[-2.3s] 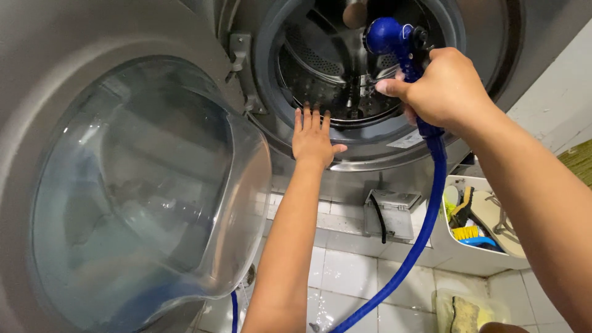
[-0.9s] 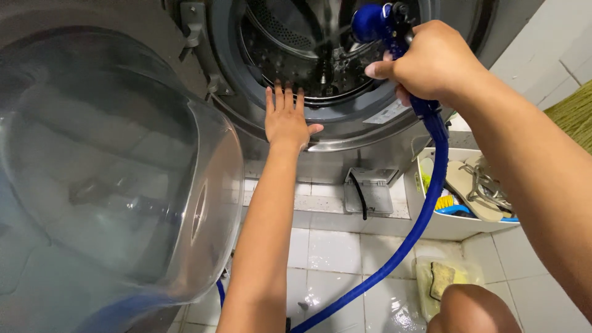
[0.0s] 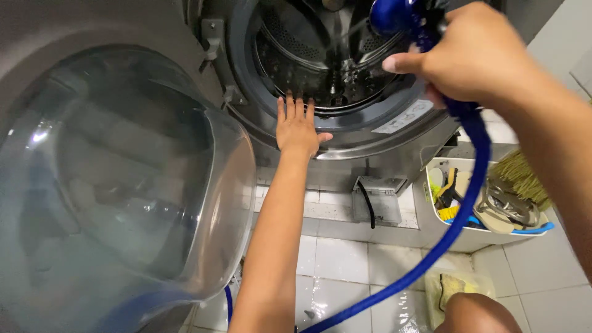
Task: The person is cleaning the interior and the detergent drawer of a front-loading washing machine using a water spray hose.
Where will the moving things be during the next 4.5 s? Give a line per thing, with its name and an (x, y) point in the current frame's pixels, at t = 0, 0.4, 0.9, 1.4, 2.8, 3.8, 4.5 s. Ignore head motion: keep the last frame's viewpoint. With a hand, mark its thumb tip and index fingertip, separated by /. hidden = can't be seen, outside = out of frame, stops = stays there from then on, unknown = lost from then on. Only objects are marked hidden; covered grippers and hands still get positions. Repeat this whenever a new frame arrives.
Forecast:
blue spray nozzle with hose: (421, 32) (465, 3) (478, 5) (473, 9) (453, 12) (439, 12) (439, 13)
right hand: (390, 66)/(421, 72) (425, 48)/(468, 59) (435, 54)/(478, 59) (433, 54)/(474, 56) (407, 52)/(445, 64) (388, 39)/(432, 49) (388, 40)/(429, 51)

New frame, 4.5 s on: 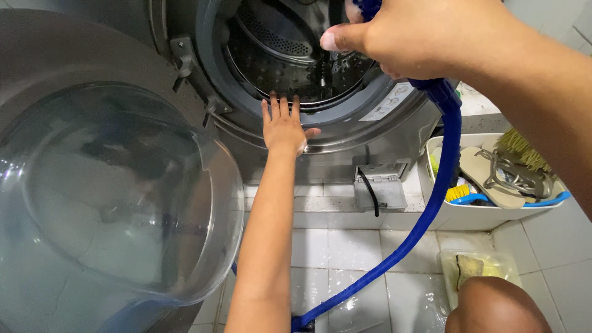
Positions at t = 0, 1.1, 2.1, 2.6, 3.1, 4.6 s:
blue spray nozzle with hose: (370, 9) (366, 15) (368, 20) (359, 21) (367, 25) (395, 12)
right hand: (328, 43)/(372, 45) (327, 51)/(372, 45) (330, 52)/(374, 52) (330, 60)/(373, 58) (344, 64)/(383, 59) (377, 59)/(409, 45)

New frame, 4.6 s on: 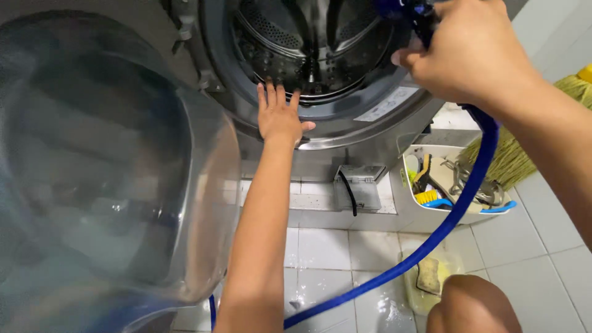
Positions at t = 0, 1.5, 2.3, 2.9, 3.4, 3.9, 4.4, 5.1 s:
blue spray nozzle with hose: (421, 20) (361, 96) (355, 112) (344, 63) (331, 85) (331, 104) (314, 111) (317, 114)
steel washing machine drum: (312, 44) (301, 31) (304, 36) stops
left hand: (315, 124)/(296, 87) (316, 125)/(292, 92) (309, 108)/(267, 84) (317, 129)/(278, 87) (295, 119)/(286, 96) (279, 117)/(281, 107) (283, 122)/(283, 108) (282, 120)/(284, 115)
right hand: (397, 62)/(427, 53) (353, 122)/(374, 118) (355, 134)/(373, 126) (328, 90)/(351, 91) (316, 113)/(346, 124) (319, 130)/(342, 132) (304, 135)/(323, 135) (305, 140)/(320, 138)

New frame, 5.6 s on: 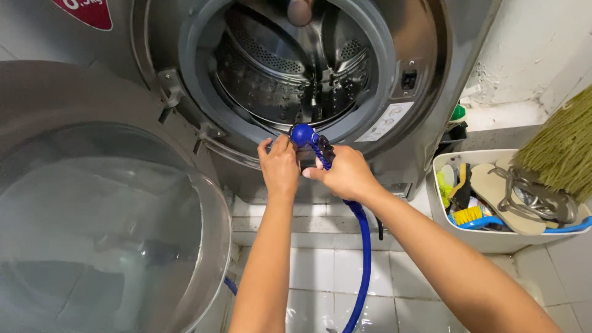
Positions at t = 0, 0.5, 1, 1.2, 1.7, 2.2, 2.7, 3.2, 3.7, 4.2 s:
blue spray nozzle with hose: (317, 147) (345, 130) (340, 137) (334, 139) (332, 145) (325, 141) (321, 140) (322, 143) (323, 145) (325, 146)
left hand: (293, 151)/(293, 147) (278, 128)/(276, 112) (285, 132)/(279, 123) (284, 134)/(279, 126) (282, 138)/(278, 132) (281, 139)/(279, 129) (282, 138)/(278, 125) (280, 138)/(276, 132) (279, 135)/(275, 125) (277, 137)/(274, 133)
right hand: (306, 174)/(324, 170) (340, 137)/(341, 150) (337, 148)/(344, 154) (334, 151)/(346, 155) (334, 160)/(347, 162) (326, 156)/(341, 158) (321, 155)/(338, 159) (322, 158)/(338, 161) (325, 160)/(340, 163) (326, 162)/(342, 164)

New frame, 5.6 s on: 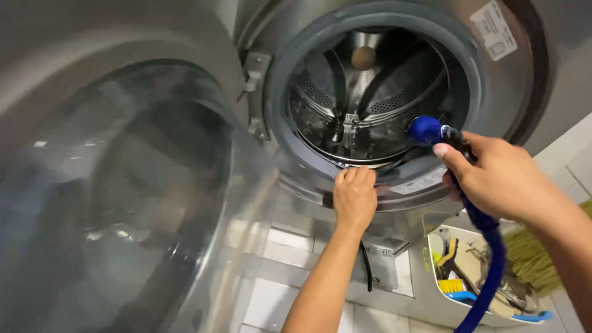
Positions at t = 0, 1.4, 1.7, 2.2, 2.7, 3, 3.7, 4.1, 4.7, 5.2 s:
blue spray nozzle with hose: (448, 141) (411, 172) (410, 170) (408, 165) (395, 164) (385, 166) (407, 161) (410, 159) (407, 156) (397, 156)
left hand: (378, 189)/(373, 177) (364, 173)/(363, 164) (367, 174)/(363, 164) (366, 173)/(364, 161) (368, 169)/(365, 152) (368, 169)/(365, 153) (371, 167)/(364, 155) stops
right hand: (435, 144)/(448, 168) (399, 188)/(425, 191) (398, 181)/(423, 187) (397, 177)/(419, 186) (384, 177)/(409, 179) (375, 181)/(401, 183) (396, 171)/(421, 180) (400, 169)/(423, 178) (398, 164)/(419, 179) (390, 164)/(409, 179)

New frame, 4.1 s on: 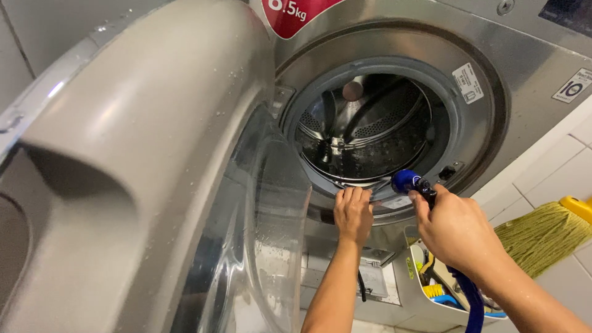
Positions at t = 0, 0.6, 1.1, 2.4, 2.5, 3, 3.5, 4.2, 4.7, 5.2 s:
blue spray nozzle with hose: (418, 187) (414, 185) (407, 185) (397, 201) (399, 198) (387, 189) (383, 190) (376, 190) (378, 187) (382, 190)
left hand: (372, 203)/(369, 192) (375, 204)/(370, 194) (377, 203)/(370, 192) (371, 220)/(364, 210) (371, 218)/(363, 209) (368, 210)/(361, 207) stops
right hand: (413, 194)/(428, 203) (410, 191)/(425, 204) (403, 191)/(416, 205) (390, 205)/(397, 225) (393, 198)/(398, 220) (383, 186)/(389, 210) (378, 185)/(385, 210) (373, 186)/(381, 218) (377, 184)/(385, 210) (381, 188)/(385, 213)

